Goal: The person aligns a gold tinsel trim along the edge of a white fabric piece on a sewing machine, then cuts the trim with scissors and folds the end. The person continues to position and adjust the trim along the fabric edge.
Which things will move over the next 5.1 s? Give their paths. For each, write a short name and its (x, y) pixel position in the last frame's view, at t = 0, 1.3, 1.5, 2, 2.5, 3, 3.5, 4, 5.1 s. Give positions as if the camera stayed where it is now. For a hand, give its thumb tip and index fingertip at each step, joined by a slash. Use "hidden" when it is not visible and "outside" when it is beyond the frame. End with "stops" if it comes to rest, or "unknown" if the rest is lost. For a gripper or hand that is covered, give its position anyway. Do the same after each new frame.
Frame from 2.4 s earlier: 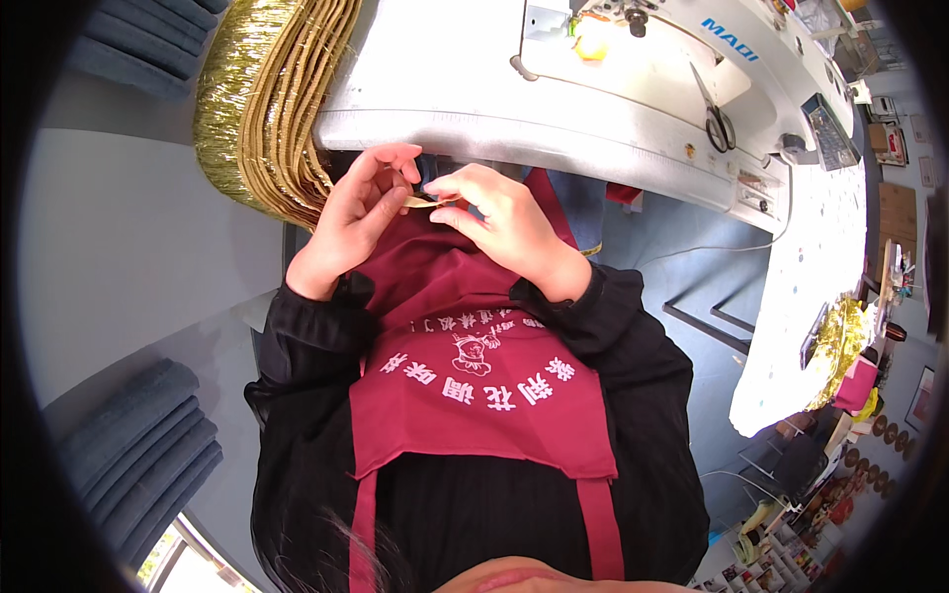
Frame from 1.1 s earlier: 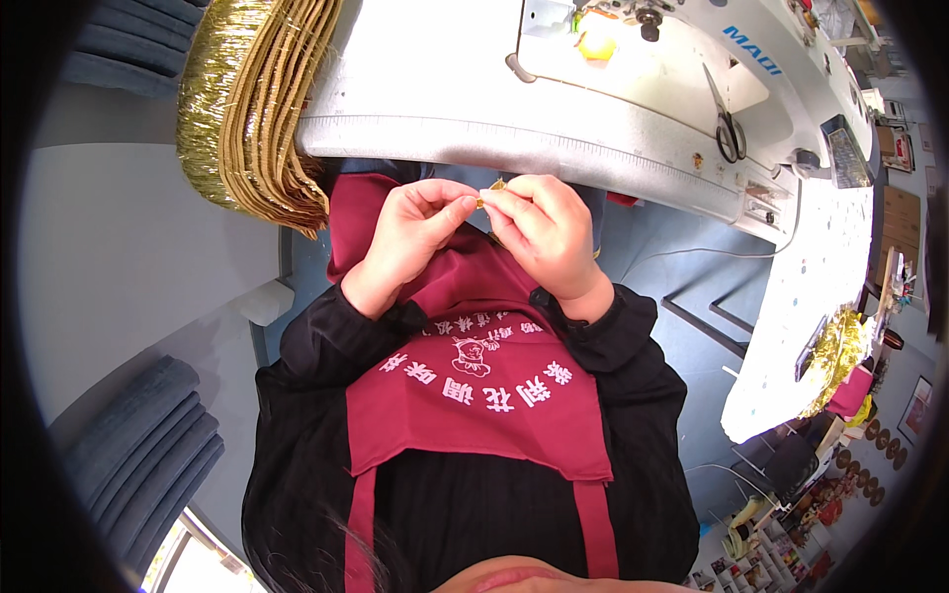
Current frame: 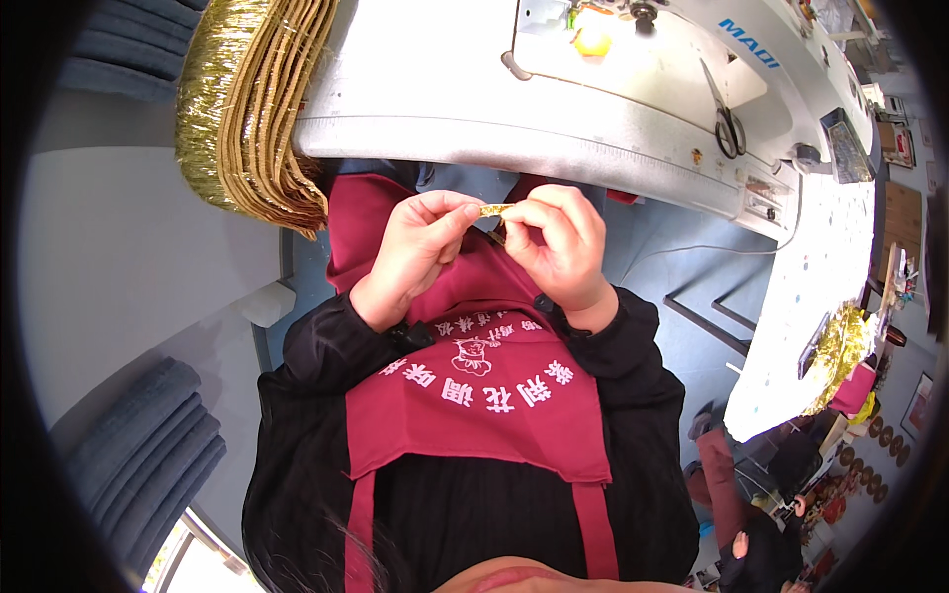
narrow gold glitter ribbon trim: (492, 211) (468, 237) (468, 236) (481, 233) (485, 243) (485, 247) (485, 259) (490, 268) (479, 249)
left hand: (471, 206)/(478, 207) (457, 236)/(460, 238) (456, 233)/(461, 235) (459, 240)/(467, 237) (445, 255)/(470, 239) (454, 260)/(479, 247) (452, 272)/(478, 255) (458, 270)/(483, 263) (464, 251)/(467, 242)
right hand: (510, 217)/(519, 211) (490, 235)/(492, 228) (494, 235)/(489, 227) (517, 223)/(522, 219) (497, 247)/(507, 238) (500, 253)/(503, 243) (497, 263)/(504, 251) (504, 271)/(508, 261) (559, 212)/(560, 210)

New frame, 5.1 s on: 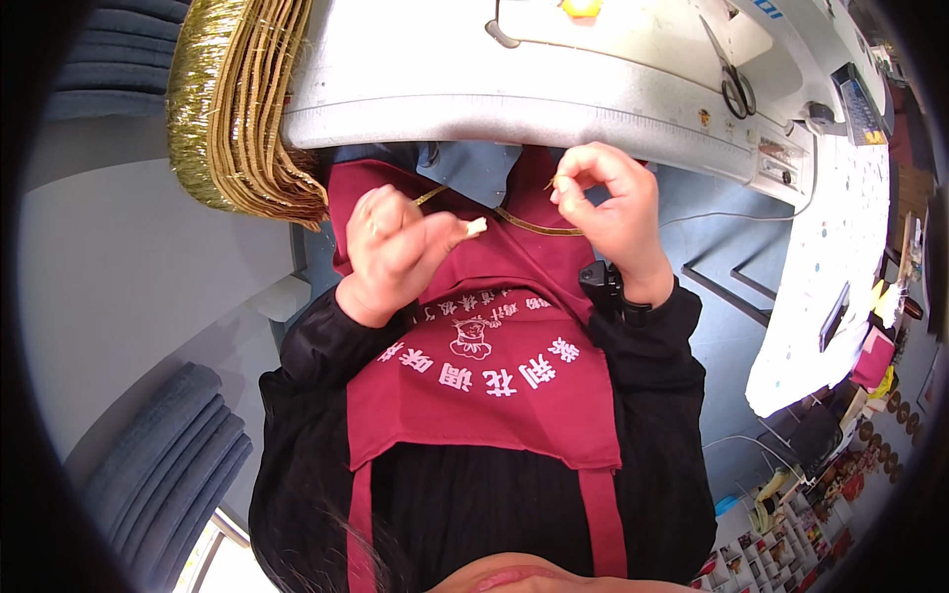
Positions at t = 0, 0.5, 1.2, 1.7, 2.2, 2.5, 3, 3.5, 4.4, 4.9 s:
narrow gold glitter ribbon trim: (474, 227) (450, 179) (480, 180) (490, 167) (489, 160) (491, 167) (500, 176) (497, 184) (495, 186) (496, 173)
left hand: (460, 229)/(460, 221) (453, 185)/(471, 187) (465, 195)/(485, 200) (467, 176)/(493, 171) (466, 173)/(477, 178) (473, 178)/(484, 183) (479, 184)/(490, 185) (482, 189)/(491, 187) (480, 197)/(486, 197) (481, 199)/(483, 202)
right hand: (556, 182)/(556, 180) (520, 171)/(517, 146) (498, 156)/(492, 160) (511, 142)/(501, 144) (501, 185)/(500, 167) (502, 189)/(503, 175) (521, 184)/(521, 173) (514, 186)/(519, 180) (501, 203)/(511, 185) (504, 178)/(515, 181)

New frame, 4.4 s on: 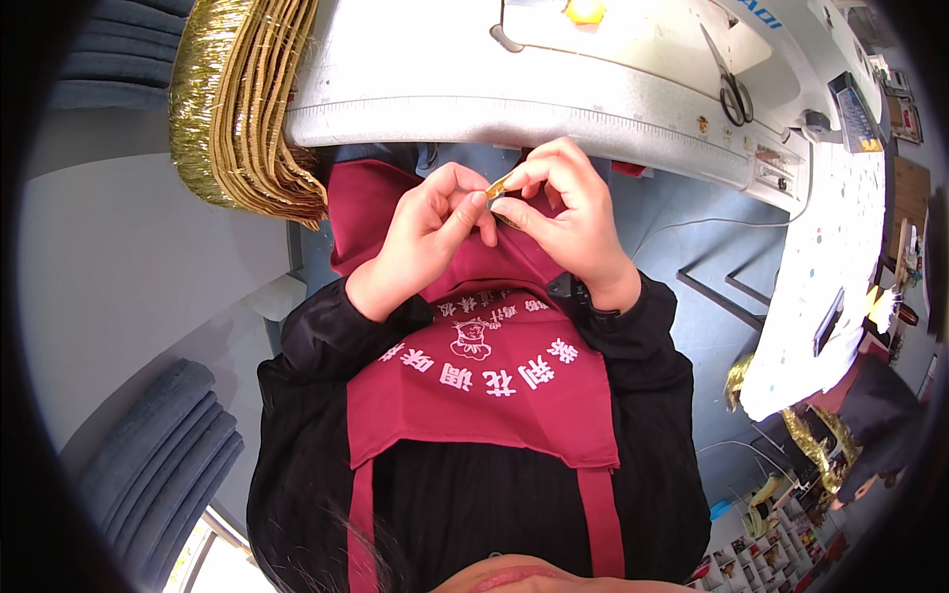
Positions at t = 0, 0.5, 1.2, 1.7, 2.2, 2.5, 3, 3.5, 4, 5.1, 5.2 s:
narrow gold glitter ribbon trim: (497, 187) (498, 174) (485, 189) (424, 183) (459, 150) (489, 125) (535, 124) (548, 126) stops
left hand: (482, 197)/(487, 198) (482, 199)/(484, 202) (466, 203)/(471, 201) (343, 162)/(345, 158) (333, 132)/(332, 124) (337, 119)/(331, 117) (336, 118)/(308, 113) (328, 117)/(305, 115) (328, 119)/(317, 121) (326, 130)/(326, 121) (327, 131)/(326, 120)
right hand: (503, 203)/(513, 186) (506, 179)/(516, 182) (509, 195)/(502, 157) (482, 204)/(485, 202) (572, 191)/(581, 189) (643, 156)/(654, 158) (725, 169)/(729, 166) (724, 167)/(726, 167) (723, 163)/(727, 162) (719, 170)/(721, 170) (720, 170)/(722, 170)

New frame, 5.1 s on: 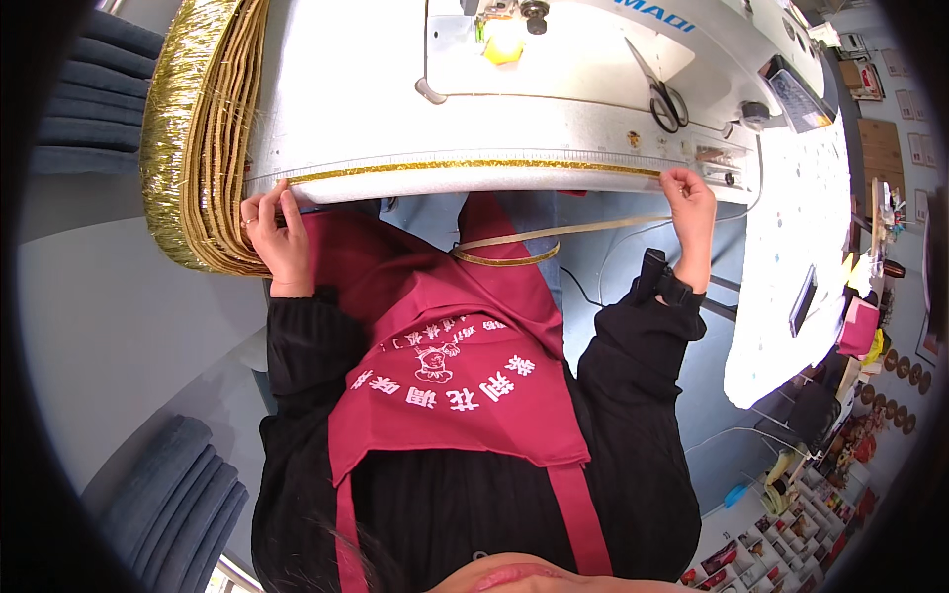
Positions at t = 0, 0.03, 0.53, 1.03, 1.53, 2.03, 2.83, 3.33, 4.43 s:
narrow gold glitter ribbon trim: (482, 163) (482, 163) (481, 165) (480, 161) (466, 158) (460, 157) (479, 154) (681, 289) (656, 301)
gold tinsel fringe strip: (176, 126) (176, 126) (176, 126) (176, 126) (176, 126) (176, 126) (176, 126) (153, 143) (164, 136)
left hand: (285, 192)/(284, 182) (285, 192)/(284, 182) (287, 195)/(284, 180) (288, 193)/(285, 180) (291, 194)/(288, 181) (296, 196)/(291, 180) (311, 204)/(307, 187) (192, 161)/(182, 153) (174, 167)/(174, 156)
right hand: (662, 176)/(664, 175) (662, 176)/(665, 175) (660, 176)/(662, 173) (649, 167)/(650, 164) (644, 165)/(645, 162) (643, 165)/(647, 161) (655, 169)/(658, 166) (815, 354)/(809, 344) (771, 364)/(778, 341)

